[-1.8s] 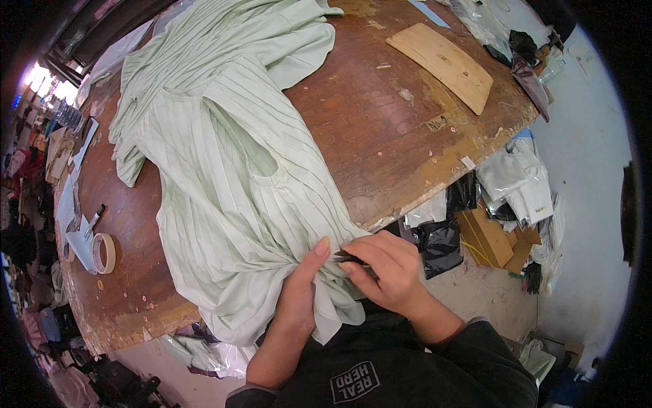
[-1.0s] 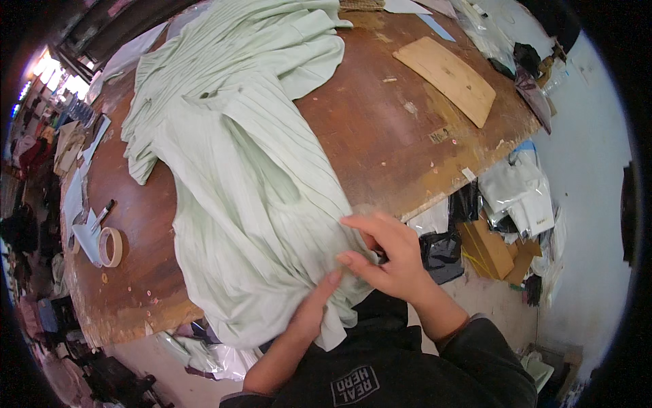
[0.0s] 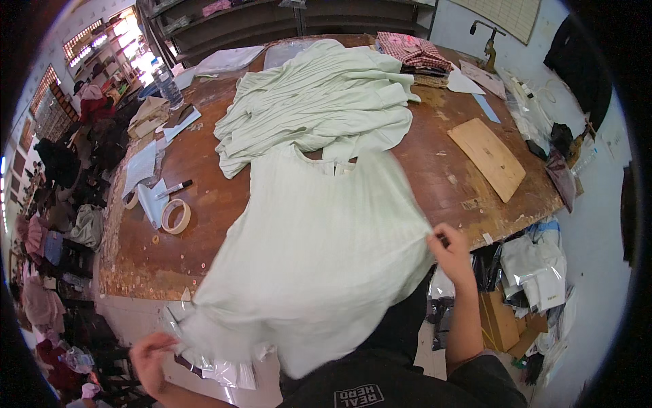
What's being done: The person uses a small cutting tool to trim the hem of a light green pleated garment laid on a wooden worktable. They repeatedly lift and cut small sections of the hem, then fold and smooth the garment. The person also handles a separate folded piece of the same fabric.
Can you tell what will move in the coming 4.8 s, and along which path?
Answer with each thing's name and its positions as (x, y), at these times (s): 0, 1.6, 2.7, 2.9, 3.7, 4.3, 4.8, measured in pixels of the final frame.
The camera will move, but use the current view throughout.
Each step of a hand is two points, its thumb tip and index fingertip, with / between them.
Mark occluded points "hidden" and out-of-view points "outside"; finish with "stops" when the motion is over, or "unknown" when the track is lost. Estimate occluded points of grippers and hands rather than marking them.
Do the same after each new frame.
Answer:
light green pleated sleeveless top: (316, 255) outside (331, 169) (330, 170) (328, 176) stops
small black thread snips: (443, 241) (537, 24) (386, 267) (383, 266) (368, 252) (357, 254) (376, 249)
left hand: (156, 339)/(154, 329) (81, 45)/(73, 34) (324, 269)/(326, 246) (351, 262)/(357, 244) (343, 241)/(336, 243) (344, 244)/(338, 246) (322, 327)/(322, 311)
right hand: (421, 243)/(422, 237) (494, 9)/(496, 13) (376, 267)/(378, 246) (378, 267)/(379, 251) (364, 258)/(370, 243) (359, 261)/(364, 253) (372, 256)/(376, 245)

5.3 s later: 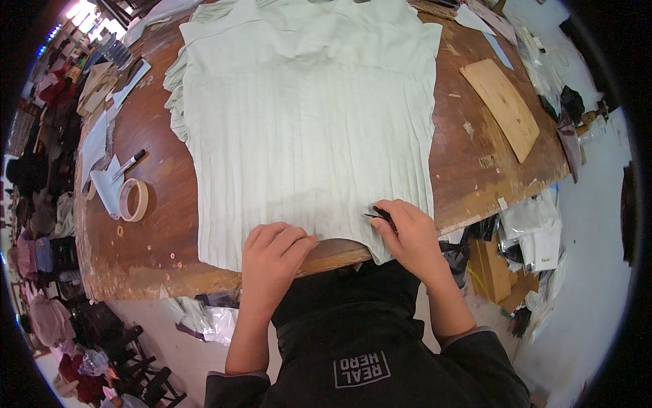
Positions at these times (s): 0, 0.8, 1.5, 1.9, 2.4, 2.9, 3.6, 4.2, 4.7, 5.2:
small black thread snips: (380, 214) (327, 231) (336, 236) (343, 234) (340, 225) (343, 223) (341, 232) (337, 235) (337, 232) (389, 238)
left hand: (308, 246)/(309, 240) (308, 237)/(305, 230) (306, 243)/(309, 230) (298, 218)/(298, 206) (305, 223)/(309, 211) (314, 228)/(311, 218) (310, 231)/(308, 223) (311, 230)/(307, 222) (308, 227)/(308, 220) (316, 222)/(331, 205)
right hand: (376, 222)/(380, 207) (334, 238)/(338, 224) (339, 238)/(335, 221) (328, 237)/(325, 221) (330, 230)/(321, 215) (327, 229)/(322, 214) (329, 233)/(320, 218) (334, 232)/(318, 217) (333, 228)/(323, 213) (383, 242)/(376, 219)

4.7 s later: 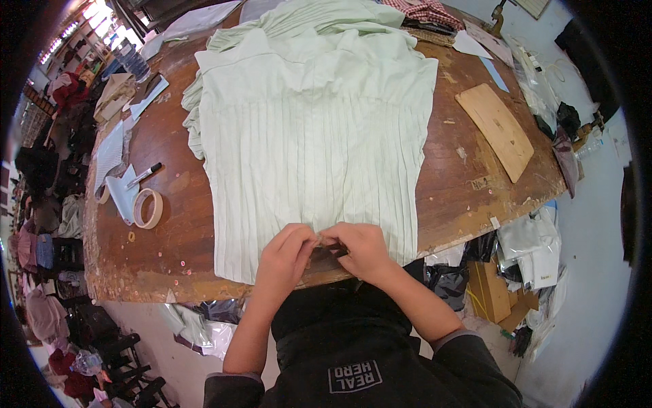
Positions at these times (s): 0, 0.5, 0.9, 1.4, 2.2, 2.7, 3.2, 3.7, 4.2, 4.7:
light green pleated sleeveless top: (314, 145) (316, 146) (322, 146) (321, 145) (325, 146) (321, 151) (313, 148) (314, 136) (309, 131) (311, 131)
small black thread snips: (337, 249) (384, 255) (389, 199) (384, 240) (406, 218) (418, 214) (434, 200) (412, 217) (375, 193) (376, 204)
left hand: (311, 243)/(311, 237) (318, 238)/(332, 223) (334, 215)/(340, 216) (327, 204)/(340, 207) (318, 207)/(333, 187) (303, 261)/(304, 204) (257, 290)/(270, 268) (274, 220)/(266, 198) (269, 226)/(262, 197) (295, 235)/(287, 213)
right hand: (333, 246)/(324, 231) (379, 258)/(373, 237) (376, 205)/(378, 189) (372, 239)/(375, 215) (389, 217)/(394, 210) (397, 209)/(401, 207) (416, 189)/(418, 192) (387, 202)/(402, 187) (345, 190)/(349, 202) (347, 205)/(353, 203)

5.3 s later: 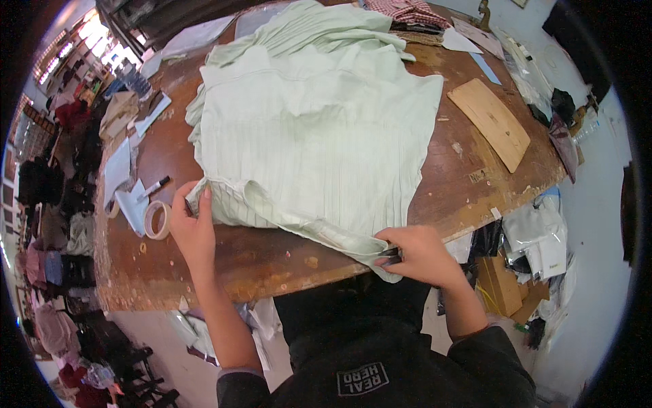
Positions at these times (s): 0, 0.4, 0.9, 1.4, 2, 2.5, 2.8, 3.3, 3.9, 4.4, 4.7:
light green pleated sleeveless top: (316, 153) (323, 144) (321, 143) (318, 157) (321, 154) (322, 151) (326, 154) (331, 157) (327, 166) (289, 124) (333, 195)
small black thread snips: (391, 255) (398, 231) (387, 225) (382, 186) (392, 199) (400, 186) (410, 196) (387, 226) (422, 218) (424, 130) (421, 95)
left hand: (206, 192)/(198, 187) (335, 226)/(337, 195) (303, 194)/(301, 189) (305, 213)/(311, 209) (244, 168)/(248, 164) (215, 178)/(220, 174) (201, 193)/(203, 189) (229, 237)/(219, 229) (222, 308)/(212, 282) unknown
right hand: (381, 266)/(380, 236) (376, 238)/(376, 218) (359, 230)/(369, 189) (360, 187)/(356, 191) (371, 209)/(378, 172) (383, 194)/(387, 176) (391, 200)/(390, 194) (367, 228)/(369, 195) (397, 214)/(401, 198) unknown

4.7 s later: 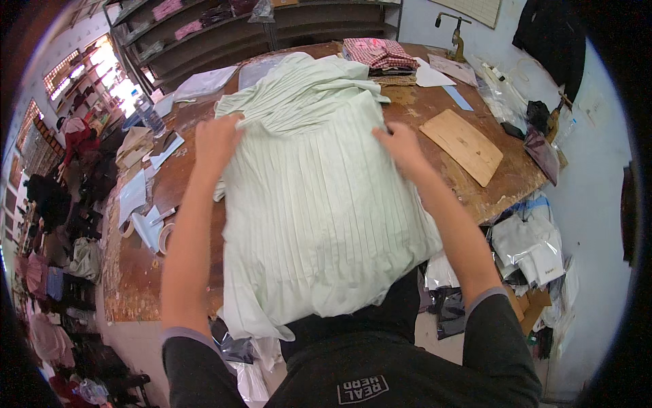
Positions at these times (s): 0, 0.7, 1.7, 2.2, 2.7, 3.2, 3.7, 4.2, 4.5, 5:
light green pleated sleeveless top: (321, 219) (326, 239) (324, 239) (330, 241) (341, 227) (334, 237) (332, 249) (327, 237) (330, 223) (342, 236)
small black thread snips: (389, 131) (366, 200) (392, 224) (441, 233) (298, 266) (403, 240) (481, 214) (377, 212) (406, 135) (426, 177)
left hand: (241, 132)/(238, 117) (294, 214)/(284, 194) (280, 257)/(275, 226) (242, 292)/(233, 270) (286, 236)/(301, 229) (309, 251)/(306, 239) (260, 264)/(259, 238) (242, 267)/(240, 253) (232, 243)/(227, 226) (252, 248)/(237, 237)
right hand: (376, 130)/(380, 129) (360, 201)/(366, 188) (383, 221)/(388, 207) (430, 237)/(439, 231) (299, 269)/(293, 255) (374, 241)/(380, 221) (466, 216)/(469, 209) (370, 219)/(376, 206) (393, 146)/(401, 139) (417, 184)/(428, 179)

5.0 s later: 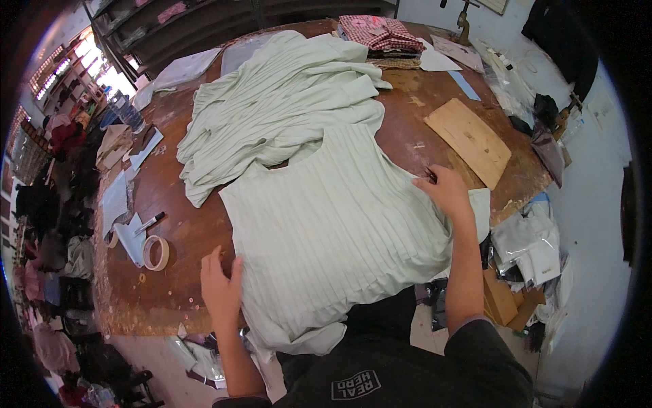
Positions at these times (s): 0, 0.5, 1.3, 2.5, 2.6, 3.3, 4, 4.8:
light green pleated sleeveless top: (336, 240) (346, 234) (352, 178) (352, 199) (357, 197) (350, 195) (334, 201) (340, 219)
small black thread snips: (431, 176) (493, 232) (494, 90) (404, 95) (403, 97) (437, 178) (368, 202) (429, 267)
left hand: (238, 262)/(222, 249) (346, 149)/(344, 127) (201, 82)/(196, 78) (219, 231)/(218, 225) (228, 222)/(226, 216) (258, 273)/(237, 257) (253, 267)/(249, 269) (263, 303)/(269, 277)
right hand: (421, 185)/(432, 178) (483, 221)/(491, 218) (484, 90)/(491, 91) (426, 105)/(415, 96) (417, 98)/(406, 91) (425, 178)/(433, 174) (359, 206)/(361, 187) (425, 263)/(424, 242)

